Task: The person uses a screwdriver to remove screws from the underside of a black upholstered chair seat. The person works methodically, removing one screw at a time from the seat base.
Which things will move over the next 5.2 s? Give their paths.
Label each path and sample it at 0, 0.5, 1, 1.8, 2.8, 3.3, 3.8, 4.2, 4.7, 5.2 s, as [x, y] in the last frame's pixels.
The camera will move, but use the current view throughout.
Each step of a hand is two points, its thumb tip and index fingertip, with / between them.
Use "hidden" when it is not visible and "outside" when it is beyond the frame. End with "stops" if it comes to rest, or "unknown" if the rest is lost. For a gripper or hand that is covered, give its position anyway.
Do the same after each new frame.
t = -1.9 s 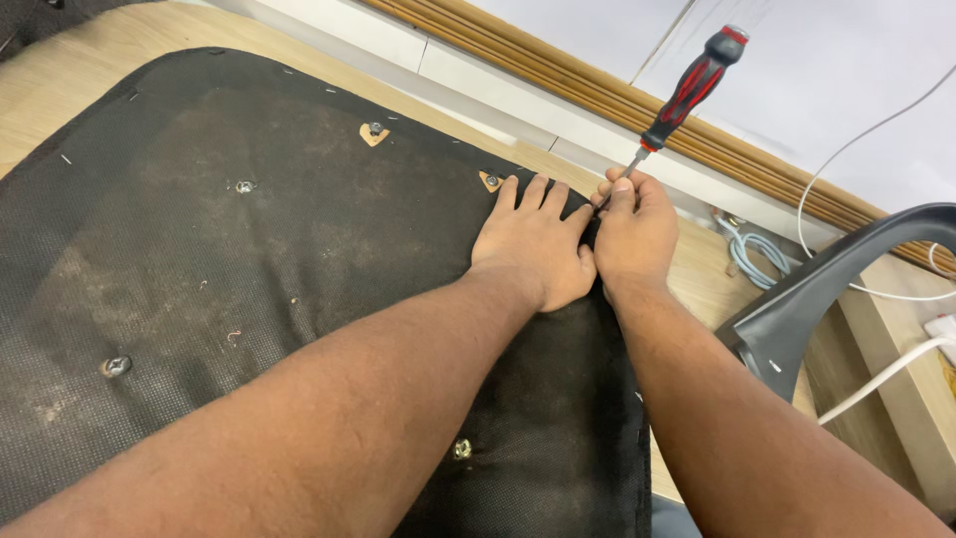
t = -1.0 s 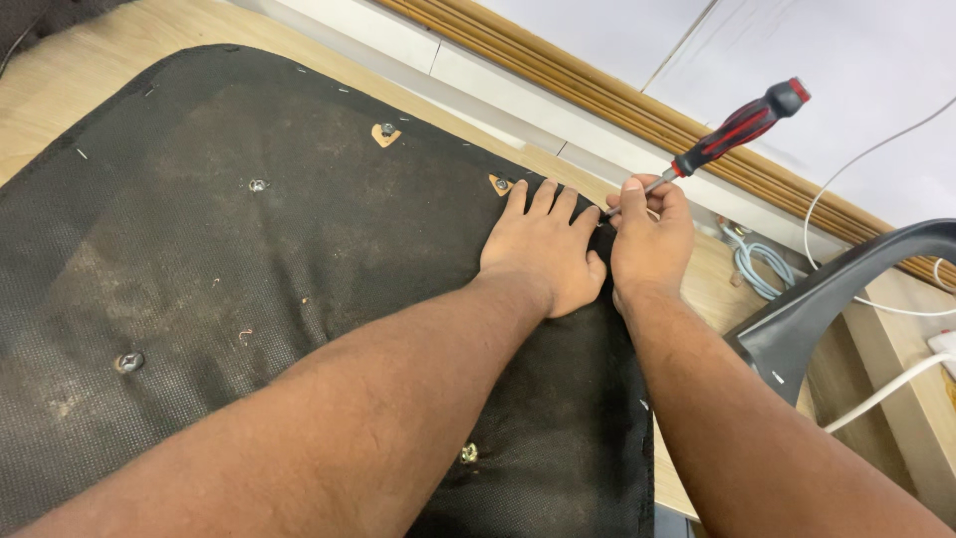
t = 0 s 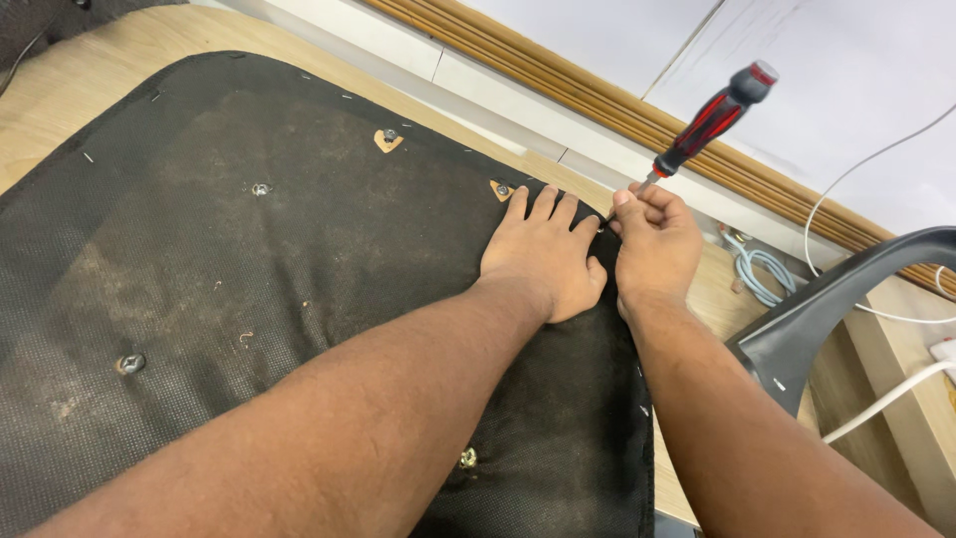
red and black screwdriver: [692, 140] [695, 142] [741, 178] [708, 158] [694, 165] [685, 160] [696, 161] [719, 156] [698, 145] [712, 178]
left hand: [596, 260]/[587, 216] [595, 260]/[587, 213] [600, 261]/[593, 225] [596, 268]/[588, 228] [597, 262]/[595, 228] [597, 221]/[600, 219] [601, 220]/[592, 208] [596, 226]/[604, 222] [587, 250]/[587, 237] [594, 257]/[591, 230]
right hand: [622, 193]/[629, 189] [623, 193]/[625, 185] [666, 206]/[663, 205] [660, 206]/[652, 203] [659, 216]/[648, 207] [655, 213]/[644, 205] [661, 213]/[652, 208] [680, 205]/[665, 194] [648, 192]/[651, 192] [646, 202]/[638, 198]

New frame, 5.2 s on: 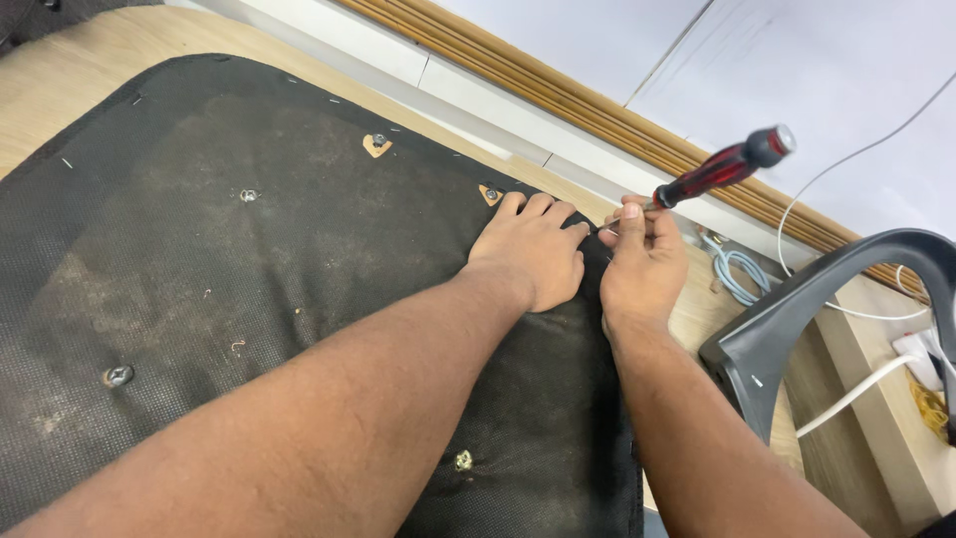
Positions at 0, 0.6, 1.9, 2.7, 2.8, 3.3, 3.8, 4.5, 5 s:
red and black screwdriver: [693, 182] [680, 169] [665, 144] [668, 147] [670, 144] [661, 138] [684, 151] [658, 149] [659, 148]
right hand: [631, 205]/[623, 201] [620, 204]/[611, 195] [603, 206]/[604, 192] [603, 206]/[603, 202] [607, 203]/[605, 194] [606, 201]/[602, 194] [610, 203]/[607, 191] [600, 206]/[603, 201] [601, 208]/[599, 199]

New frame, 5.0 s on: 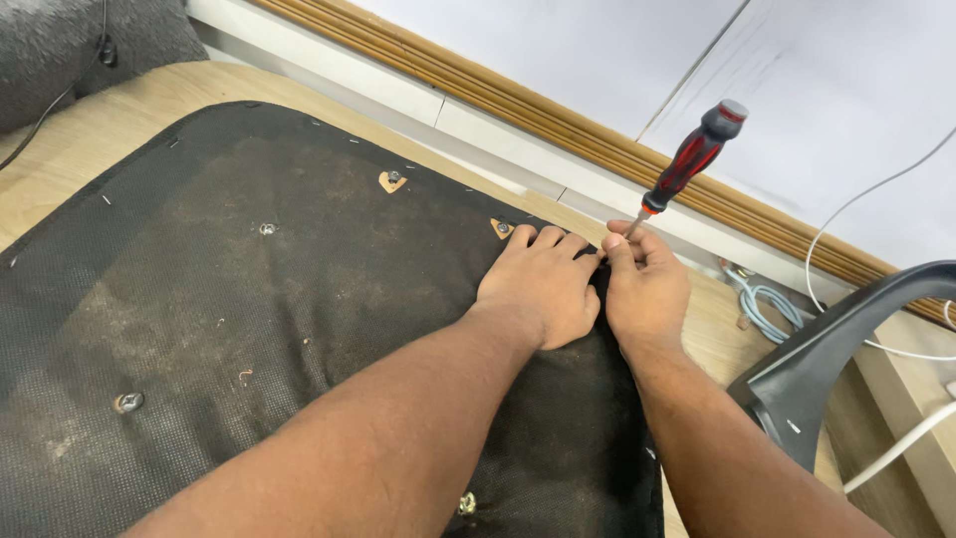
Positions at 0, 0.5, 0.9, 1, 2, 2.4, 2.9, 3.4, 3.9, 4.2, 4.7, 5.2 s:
red and black screwdriver: [671, 181] [674, 179] [665, 160] [642, 159] [648, 163] [676, 182] [681, 181] [688, 185] [681, 184] [674, 185] [676, 185] [670, 177]
right hand: [615, 241]/[613, 233] [617, 237]/[619, 229] [613, 228]/[614, 221] [612, 232]/[607, 222] [609, 232]/[609, 231] [617, 234]/[615, 238] [617, 233]/[614, 230] [619, 233]/[620, 224] [612, 235]/[621, 218] [617, 235]/[621, 208] [619, 223]/[625, 209] [620, 225]/[648, 201]

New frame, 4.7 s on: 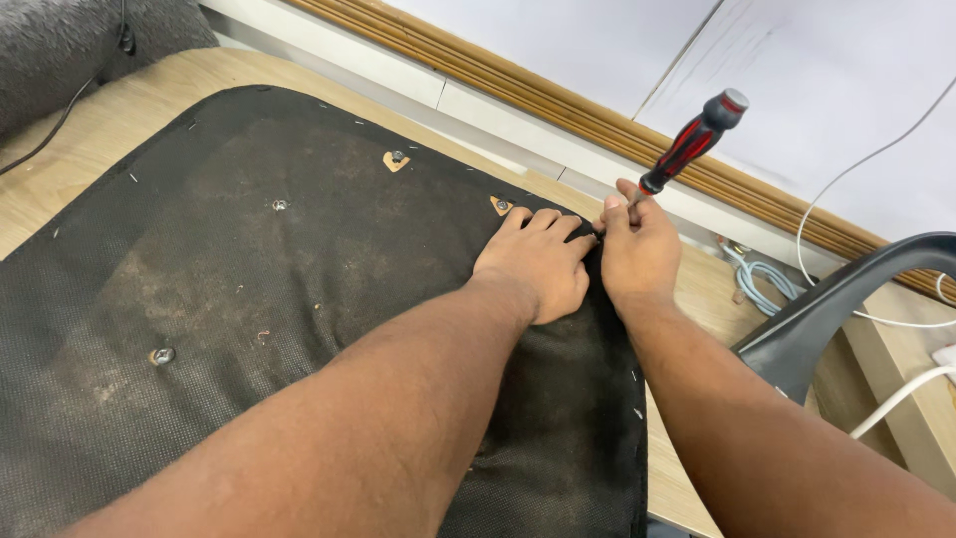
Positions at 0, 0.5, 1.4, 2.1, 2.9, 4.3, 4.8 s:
red and black screwdriver: [669, 164] [663, 156] [688, 165] [679, 161] [675, 163] [695, 185] [672, 167]
right hand: [614, 202]/[620, 189] [614, 204]/[642, 180] [630, 211]/[633, 189] [623, 212]/[621, 203] [623, 206]/[617, 206] [627, 213]/[621, 204] [619, 214]/[636, 206]

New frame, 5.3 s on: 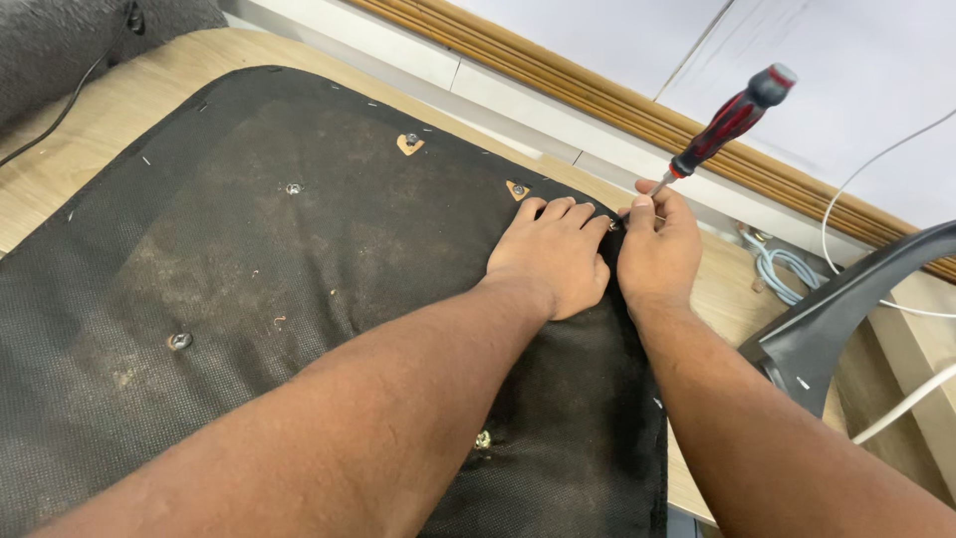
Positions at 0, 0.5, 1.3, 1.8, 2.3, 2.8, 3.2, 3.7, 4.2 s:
red and black screwdriver: [704, 145] [702, 147] [689, 137] [690, 136] [699, 138] [710, 143] [686, 126] [686, 132] [689, 140]
right hand: [643, 200]/[639, 189] [636, 196]/[634, 194] [625, 202]/[631, 198] [621, 204]/[628, 201] [622, 205]/[632, 200] [626, 208]/[638, 201] [621, 210]/[625, 205] [636, 192]/[627, 206] [636, 204]/[639, 205]

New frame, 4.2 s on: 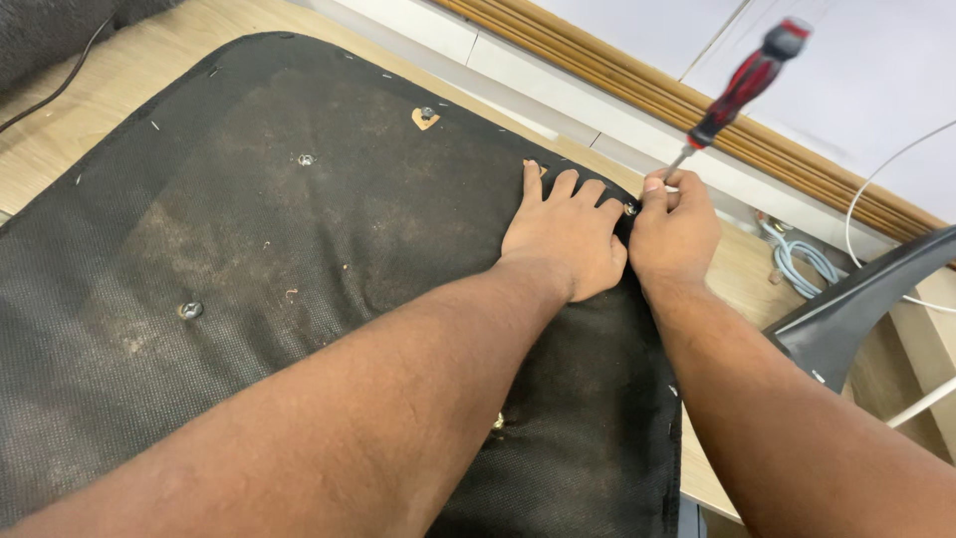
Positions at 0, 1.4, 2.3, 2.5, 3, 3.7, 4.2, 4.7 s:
red and black screwdriver: [715, 118] [722, 136] [759, 167] [722, 192] [706, 163] [684, 103] [701, 113] [696, 129]
left hand: [614, 239]/[609, 208] [618, 238]/[614, 201] [580, 189]/[541, 136] [589, 180]/[537, 121] [579, 175]/[530, 135] [590, 182]/[594, 177] [603, 198]/[616, 185] [572, 190]/[576, 182]
right hand: [654, 185]/[657, 186] [655, 188]/[658, 189] [654, 186]/[656, 178] [628, 180]/[629, 172] [616, 168]/[612, 171] [623, 144]/[623, 154] [641, 157]/[633, 157] [621, 159]/[621, 164]

